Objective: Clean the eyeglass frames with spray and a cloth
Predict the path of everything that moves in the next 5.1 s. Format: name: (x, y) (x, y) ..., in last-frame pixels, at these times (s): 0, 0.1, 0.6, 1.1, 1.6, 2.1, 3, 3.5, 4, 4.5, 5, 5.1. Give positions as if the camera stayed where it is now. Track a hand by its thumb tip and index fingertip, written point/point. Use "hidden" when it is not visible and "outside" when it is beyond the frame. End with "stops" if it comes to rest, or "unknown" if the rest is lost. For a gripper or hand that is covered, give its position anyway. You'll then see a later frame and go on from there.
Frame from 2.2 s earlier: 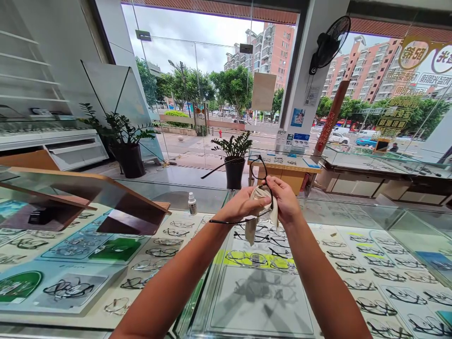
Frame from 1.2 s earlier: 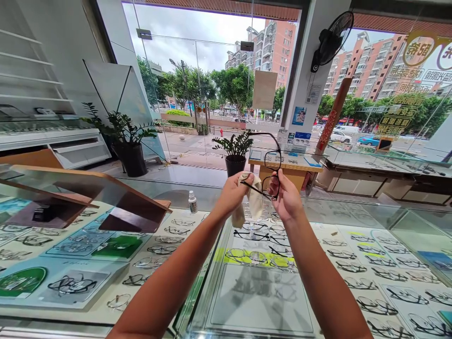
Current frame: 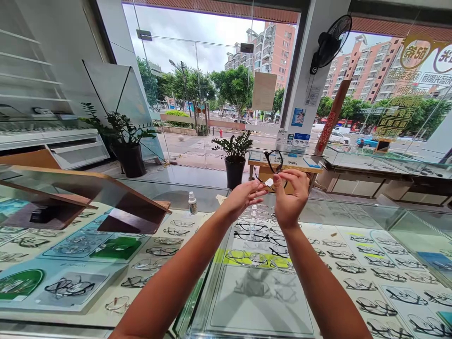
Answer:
black thick-rimmed eyeglasses: (274, 164) (271, 164) (274, 172) (280, 176) (260, 171) (262, 168) (264, 169) (269, 169) stops
left hand: (263, 181)/(263, 184) (262, 181)/(262, 181) (252, 176)/(243, 162) (271, 195)/(275, 191) (243, 170)/(246, 168) (226, 162)/(231, 160) (230, 165)/(224, 160) (235, 170)/(228, 163) (234, 171)/(229, 165) stops
right hand: (277, 174)/(276, 176) (273, 175)/(273, 178) (276, 173)/(274, 177) (283, 171)/(282, 177) (292, 169)/(284, 173) (290, 176)/(292, 168) (296, 178)/(303, 169) (297, 176)/(305, 169) (294, 174)/(301, 169) (296, 175)/(303, 168) stops

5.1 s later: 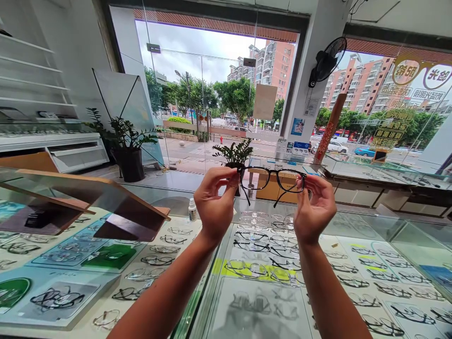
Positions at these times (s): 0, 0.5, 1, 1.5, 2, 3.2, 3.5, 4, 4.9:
black thick-rimmed eyeglasses: (273, 179) (274, 179) (277, 179) (261, 173) (268, 180) (269, 180) (269, 180) (268, 179) (266, 182)
left hand: (241, 178)/(237, 173) (242, 178)/(239, 174) (243, 181)/(242, 175) (235, 170)/(232, 167) (237, 176)/(236, 170) (243, 172)/(240, 171) (243, 172)/(240, 172) (245, 172)/(247, 167) (245, 172)/(249, 169)
right hand: (301, 184)/(306, 178) (300, 183)/(307, 177) (301, 182)/(308, 175) (295, 186)/(297, 174) (303, 179)/(300, 178) (301, 178)/(299, 177) (300, 178)/(299, 177) (298, 178)/(297, 174) (293, 177)/(288, 176)

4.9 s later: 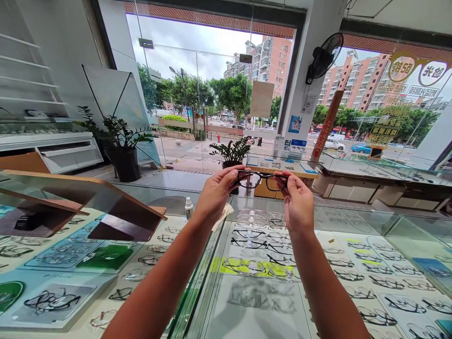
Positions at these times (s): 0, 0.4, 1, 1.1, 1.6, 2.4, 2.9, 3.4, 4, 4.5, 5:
black thick-rimmed eyeglasses: (262, 180) (259, 194) (260, 188) (260, 188) (257, 215) (253, 252) (247, 252) stops
left hand: (240, 170)/(244, 166) (242, 176)/(247, 174) (257, 188)/(254, 191) (261, 191)/(258, 193) (253, 217)/(253, 218) (252, 260)/(251, 254) (249, 241)/(252, 241) (248, 240)/(251, 240) (256, 192)/(252, 195) (260, 191)/(257, 193) (261, 193)/(259, 195)
right hand: (289, 174)/(283, 173) (275, 183)/(268, 186) (263, 186)/(264, 193) (261, 187)/(263, 194) (277, 186)/(298, 202) (273, 189)/(292, 210) (274, 185)/(281, 211) (273, 187)/(285, 211) (286, 178)/(288, 201) (267, 195)/(277, 186) (270, 192)/(280, 184)

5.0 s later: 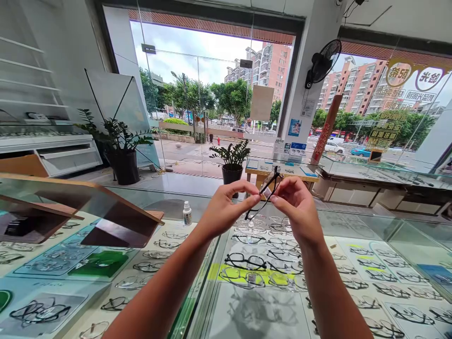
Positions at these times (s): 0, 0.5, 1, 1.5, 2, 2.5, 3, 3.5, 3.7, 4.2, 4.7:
black eyeglasses with price tag: (263, 193) (265, 193) (245, 190) (256, 177) (265, 183) (262, 186) (256, 181) (260, 183) (254, 177) (241, 178) (263, 182)
left hand: (262, 198)/(260, 200) (257, 195)/(256, 197) (243, 191)/(241, 194) (253, 185)/(251, 186) (259, 189)/(257, 190) (259, 190)/(257, 189) (257, 186)/(253, 185) (258, 189)/(256, 187) (254, 184)/(251, 181) (239, 175)/(233, 174) (260, 193)/(257, 191)
right hand: (271, 197)/(282, 189) (272, 199)/(282, 191) (288, 196)/(288, 191) (257, 200)/(267, 203) (256, 198)/(272, 202) (261, 197)/(279, 199) (266, 192)/(284, 196) (268, 194)/(283, 195) (272, 191)/(287, 194) (272, 187)/(287, 197) (256, 198)/(255, 187)

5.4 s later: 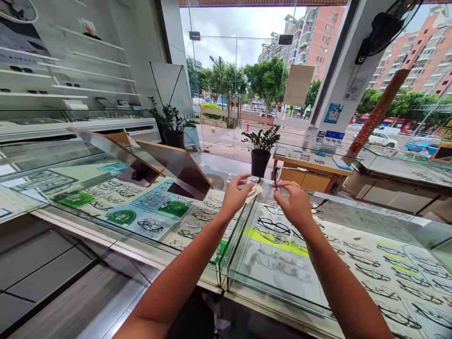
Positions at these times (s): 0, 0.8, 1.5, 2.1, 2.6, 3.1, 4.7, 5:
black eyeglasses with price tag: (277, 178) (302, 195) (290, 202) (298, 199) stops
small white spray bottle: (228, 182) (243, 180) (275, 198) (280, 199) (269, 191) (232, 182) (237, 182) (237, 182)
left hand: (252, 181)/(250, 175) (249, 175)/(247, 183) (277, 192)/(275, 204) (283, 197)/(277, 209) (271, 187)/(270, 196) (234, 185)/(232, 182) unknown
right hand: (276, 191)/(272, 188) (299, 198)/(295, 200) (289, 203)/(287, 211) (296, 199)/(292, 204) (299, 198)/(294, 202) (298, 198)/(294, 202) stops

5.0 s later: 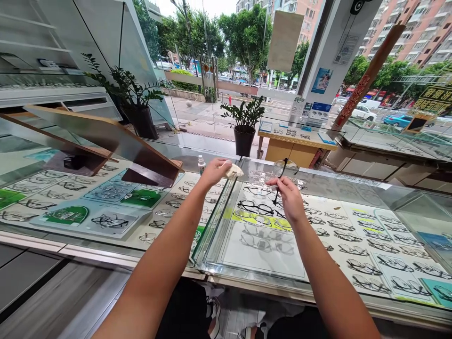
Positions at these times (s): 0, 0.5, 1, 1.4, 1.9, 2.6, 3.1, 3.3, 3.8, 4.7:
black eyeglasses with price tag: (280, 181) (281, 181) (279, 181) (280, 182) (278, 183) (265, 191) (266, 191) (266, 190) (265, 190) (265, 186)
beige cleaning cloth: (232, 172) (237, 180) (256, 184) (258, 193) (255, 189) (253, 189) (258, 188) (257, 187) (261, 174) (259, 175)
left hand: (233, 163)/(230, 171) (240, 159)/(239, 163) (258, 177)/(258, 181) (262, 177)/(264, 187) (261, 173)/(257, 174) (258, 173)/(245, 172) (263, 175)/(259, 171) (262, 176)/(250, 178) (264, 174)/(259, 194) (261, 173)/(261, 177)
right hand: (278, 180)/(272, 185) (278, 180)/(273, 186) (276, 183)/(275, 189) (278, 181)/(273, 186) (275, 183)/(271, 189) (263, 192)/(260, 202) (263, 191)/(261, 201) (264, 191)/(261, 201) (263, 192)/(260, 201) (265, 189)/(260, 194)

